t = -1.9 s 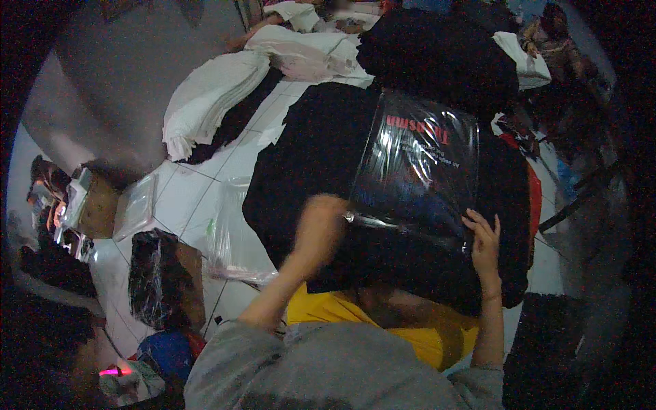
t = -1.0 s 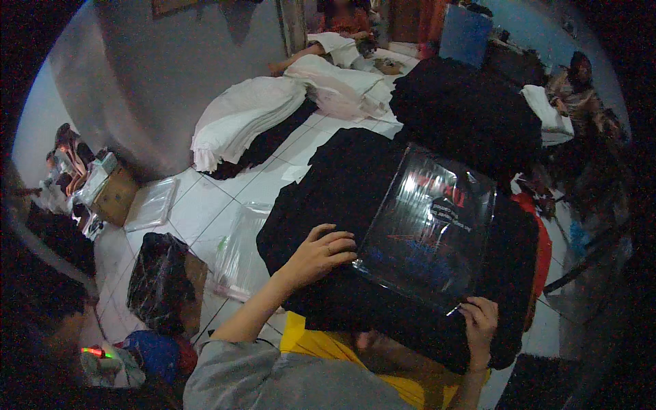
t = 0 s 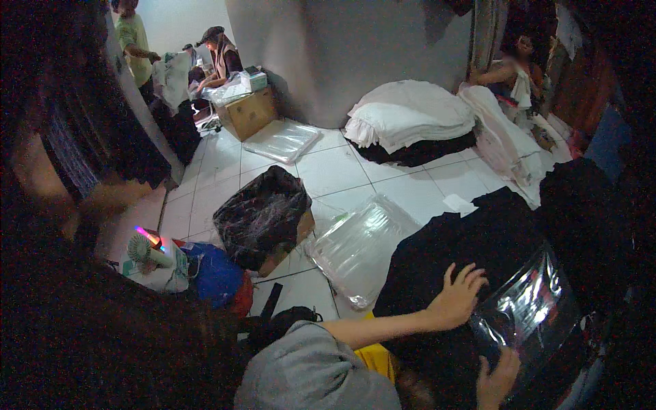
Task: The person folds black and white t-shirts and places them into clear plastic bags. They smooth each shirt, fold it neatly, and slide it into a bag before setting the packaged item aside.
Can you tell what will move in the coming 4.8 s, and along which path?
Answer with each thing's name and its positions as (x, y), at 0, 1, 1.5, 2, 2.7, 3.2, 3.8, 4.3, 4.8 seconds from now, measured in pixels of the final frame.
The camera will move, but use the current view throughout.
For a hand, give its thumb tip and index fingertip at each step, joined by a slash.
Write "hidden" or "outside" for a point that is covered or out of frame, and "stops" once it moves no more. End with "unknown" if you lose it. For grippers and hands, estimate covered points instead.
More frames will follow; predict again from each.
black t-shirt in clear plastic bag: (526, 318) (532, 307) (512, 332) (496, 323) (493, 321) (489, 330) (493, 326) (497, 334) (497, 334)
white printed t-shirt: (172, 80) (172, 80) (172, 80) (172, 80) (336, 20) (495, 146) (518, 130) (535, 180) (496, 290)
left hand: (477, 300)/(482, 281) (435, 245)/(439, 230) (512, 302)/(527, 269) (352, 161)/(364, 154) (288, 46)/(302, 45) (421, 88)/(441, 96) (442, 29)/(440, 37) (563, 37)/(537, 32) (516, 176)/(502, 156)
right hand: (485, 357)/(501, 346) (504, 351)/(509, 346) (564, 365)/(571, 358) (544, 333)/(559, 324) (549, 335)/(565, 328) (544, 337)/(561, 329) (547, 334)/(563, 321) (561, 226)/(570, 194) (578, 330)/(569, 324)

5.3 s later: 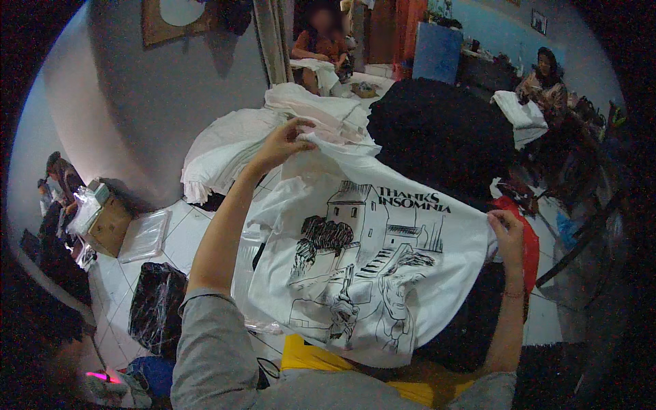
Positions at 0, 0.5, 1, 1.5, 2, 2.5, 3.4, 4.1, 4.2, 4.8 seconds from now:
black t-shirt in clear plastic bag: (404, 269) (404, 269) (404, 269) (404, 269) (404, 269) (403, 271) (431, 245) (555, 330) (582, 326) (575, 349)
white printed t-shirt: (359, 251) (364, 257) (404, 254) (453, 67) (455, 126) stops
left hand: (314, 145)/(315, 130) (272, 187)/(259, 188) (219, 192)/(217, 190) (354, 7)/(350, 1) (353, 143)/(351, 133) (377, 228)/(378, 208) (377, 245)/(372, 223) (346, 249)/(346, 233) (316, 240)/(315, 226) (297, 247)/(295, 233)
right hand: (490, 219)/(491, 216) (471, 283)/(477, 288) (543, 254)/(542, 253) (567, 89)/(563, 94) (523, 203)/(525, 198) (457, 242)/(462, 229) (471, 269)/(479, 265) (585, 328)/(582, 330) (597, 333)/(593, 334) (576, 354)/(567, 357)

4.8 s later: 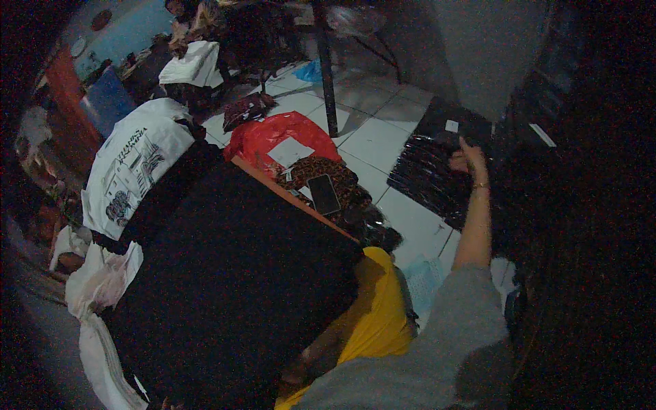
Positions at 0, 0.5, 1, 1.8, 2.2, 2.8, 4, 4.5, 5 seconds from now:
black t-shirt in clear plastic bag: (451, 138) (448, 162) (401, 293) stops
plain black t-shirt: (226, 275) (226, 275) (214, 325) (222, 310) (221, 309) (225, 312) (226, 327) (234, 343) (216, 335)
left hand: (171, 406)/(162, 398) outside/(173, 407) outside (142, 372)/(144, 379) (135, 372)/(141, 377) (135, 373)/(137, 380) outside outside (125, 396)/(130, 396)
right hand: (459, 137)/(455, 146) (456, 162)/(458, 149) (382, 255)/(382, 248) (299, 198)/(304, 191) (296, 194)/(306, 188) (291, 192)/(307, 191) (391, 293)/(390, 283) (410, 310)/(407, 298) (342, 189)/(339, 173)

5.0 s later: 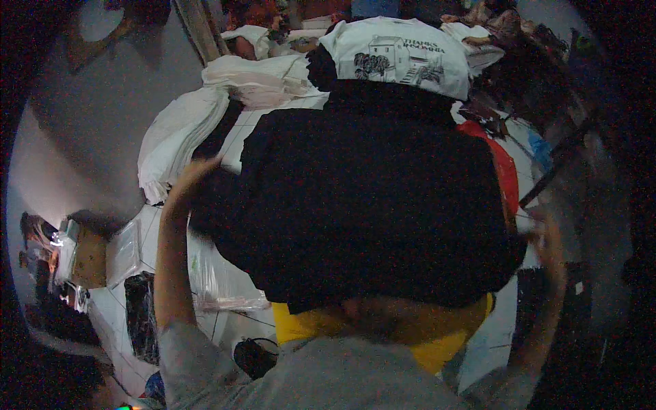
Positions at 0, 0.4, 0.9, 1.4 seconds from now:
plain black t-shirt: (364, 215) (402, 42) (361, 220) (348, 210)
left hand: (205, 165)/(207, 171) (173, 7)/(181, 13) (232, 267)/(228, 282) (219, 229)/(234, 229)
right hand: (542, 226)/(544, 217) (608, 119)/(605, 106) (504, 318)/(500, 309) (526, 239)/(528, 229)

